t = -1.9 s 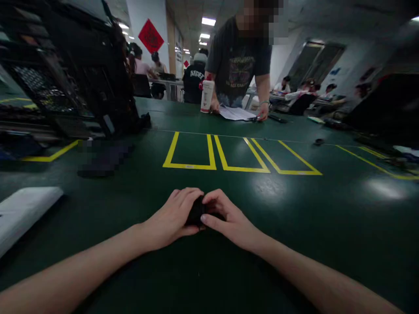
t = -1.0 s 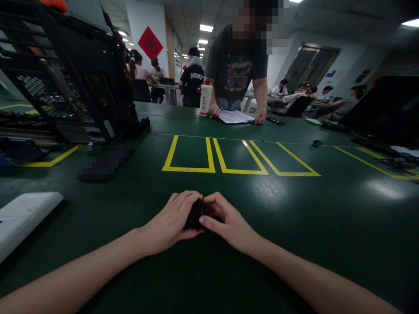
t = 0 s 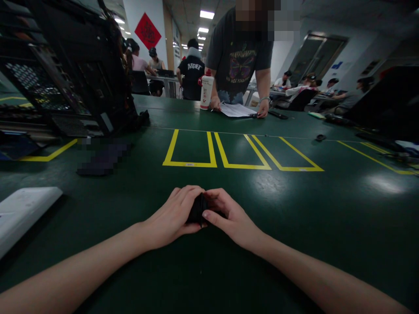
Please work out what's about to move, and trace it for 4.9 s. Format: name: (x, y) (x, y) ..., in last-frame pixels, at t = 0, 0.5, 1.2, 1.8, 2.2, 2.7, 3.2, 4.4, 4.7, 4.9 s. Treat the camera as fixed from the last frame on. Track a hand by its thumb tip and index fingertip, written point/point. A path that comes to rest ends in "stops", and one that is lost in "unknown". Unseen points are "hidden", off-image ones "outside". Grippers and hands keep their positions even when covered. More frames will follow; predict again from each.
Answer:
right hand: (204, 215)/(202, 199) (204, 216)/(202, 199) (205, 223)/(204, 202) (205, 227)/(205, 202) (205, 217)/(203, 200) (205, 214)/(204, 202) (206, 220)/(205, 202) (204, 220)/(203, 201) (205, 213)/(204, 200) (204, 215)/(202, 201)

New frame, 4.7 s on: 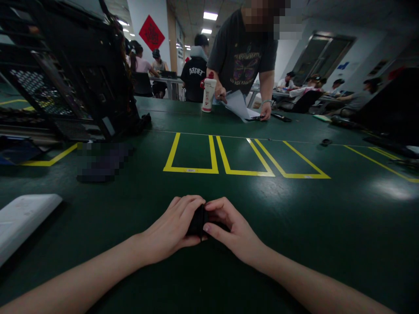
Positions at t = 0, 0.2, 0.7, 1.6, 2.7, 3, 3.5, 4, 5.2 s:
right hand: (205, 228)/(205, 213) (205, 229)/(202, 214) (203, 228)/(203, 209) (205, 236)/(204, 213) (206, 237)/(204, 213) (206, 232)/(204, 213) (208, 231)/(205, 217) (206, 234)/(205, 214) (207, 237)/(205, 214)

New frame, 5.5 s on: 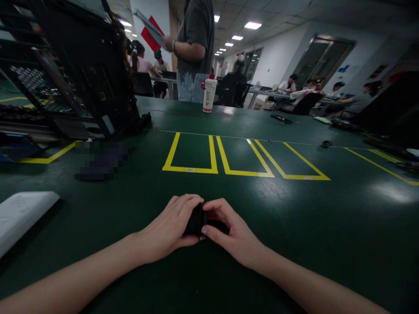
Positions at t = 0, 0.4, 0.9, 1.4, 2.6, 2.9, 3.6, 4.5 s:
right hand: (204, 230)/(203, 211) (205, 233)/(204, 216) (204, 234)/(203, 211) (204, 231)/(202, 208) (204, 231)/(202, 212) (204, 238)/(203, 214) (205, 234)/(203, 216) (204, 230)/(202, 208)

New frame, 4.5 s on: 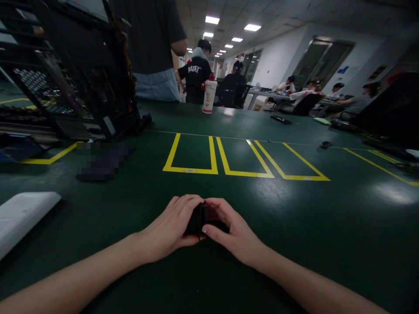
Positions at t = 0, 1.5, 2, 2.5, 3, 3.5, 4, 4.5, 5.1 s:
right hand: (204, 230)/(202, 208) (205, 239)/(204, 213) (204, 232)/(202, 212) (206, 229)/(209, 206) (201, 224)/(200, 211) (201, 233)/(202, 216) (201, 226)/(200, 210) stops

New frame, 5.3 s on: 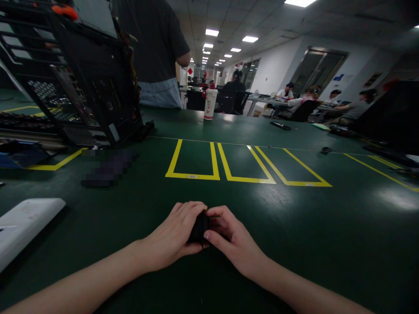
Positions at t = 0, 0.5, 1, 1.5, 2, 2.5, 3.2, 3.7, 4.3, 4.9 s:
right hand: (204, 234)/(203, 216) (208, 234)/(208, 224) stops

